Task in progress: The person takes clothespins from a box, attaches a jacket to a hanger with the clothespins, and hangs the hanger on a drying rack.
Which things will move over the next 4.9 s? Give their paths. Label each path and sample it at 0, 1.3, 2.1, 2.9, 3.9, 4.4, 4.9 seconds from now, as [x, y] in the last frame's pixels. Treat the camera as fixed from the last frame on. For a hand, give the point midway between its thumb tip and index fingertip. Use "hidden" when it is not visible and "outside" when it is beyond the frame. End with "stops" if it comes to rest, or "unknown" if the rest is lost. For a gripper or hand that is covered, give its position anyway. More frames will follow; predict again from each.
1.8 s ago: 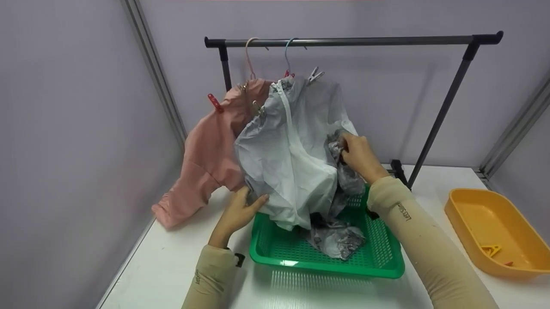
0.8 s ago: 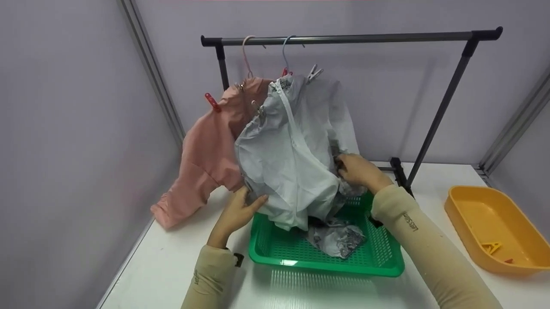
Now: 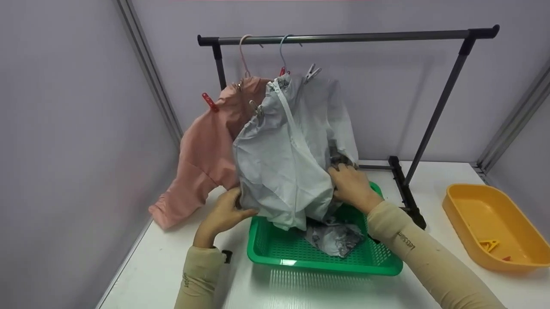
right hand: [332, 183] [326, 186] [328, 154] [330, 152] [324, 244] [324, 241] [325, 234]

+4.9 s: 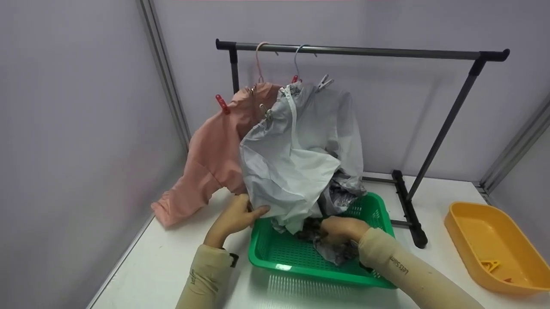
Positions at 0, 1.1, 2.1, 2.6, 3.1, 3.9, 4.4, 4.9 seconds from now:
light gray zip jacket: [301, 157] [301, 156] [302, 154] [303, 146] [305, 139] [305, 145] stops
left hand: [262, 213] [271, 210] [273, 214] [269, 212] stops
right hand: [326, 243] [298, 222] [304, 203] [323, 174] [334, 150] [334, 179] [333, 191] [313, 197]

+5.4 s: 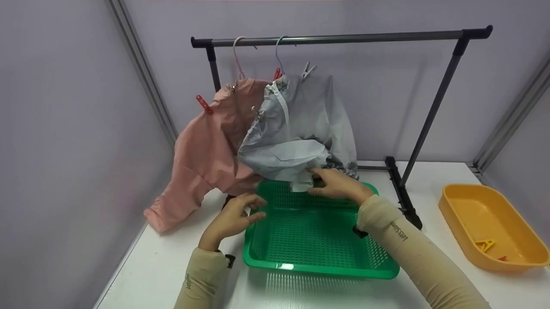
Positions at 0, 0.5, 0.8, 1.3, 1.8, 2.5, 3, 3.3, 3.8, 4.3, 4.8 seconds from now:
left hand: [266, 211] [288, 206] [302, 197] [299, 188] [286, 178] [292, 189] [276, 180] [261, 179] [248, 199] [276, 192] [301, 185]
right hand: [306, 180] [322, 194] [339, 205] [365, 217] stops

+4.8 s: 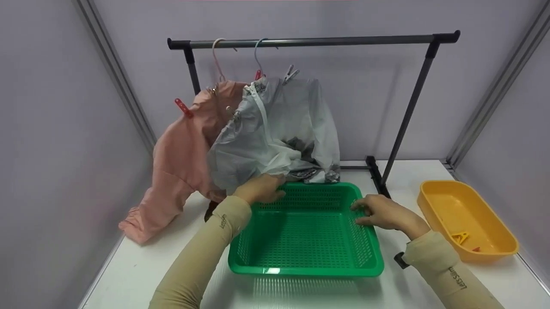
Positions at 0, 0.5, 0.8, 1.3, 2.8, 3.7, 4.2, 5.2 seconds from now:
green plastic basket: [303, 233] [303, 233] [303, 233] [303, 233] [306, 232] [317, 231] [327, 231] [350, 232]
left hand: [285, 187] [276, 180] [263, 177] [240, 185] [238, 231] [248, 229] [258, 228] [279, 228]
right hand: [352, 216] [352, 216] [353, 216] [354, 216] [366, 229] [378, 228] [390, 228] [413, 230]

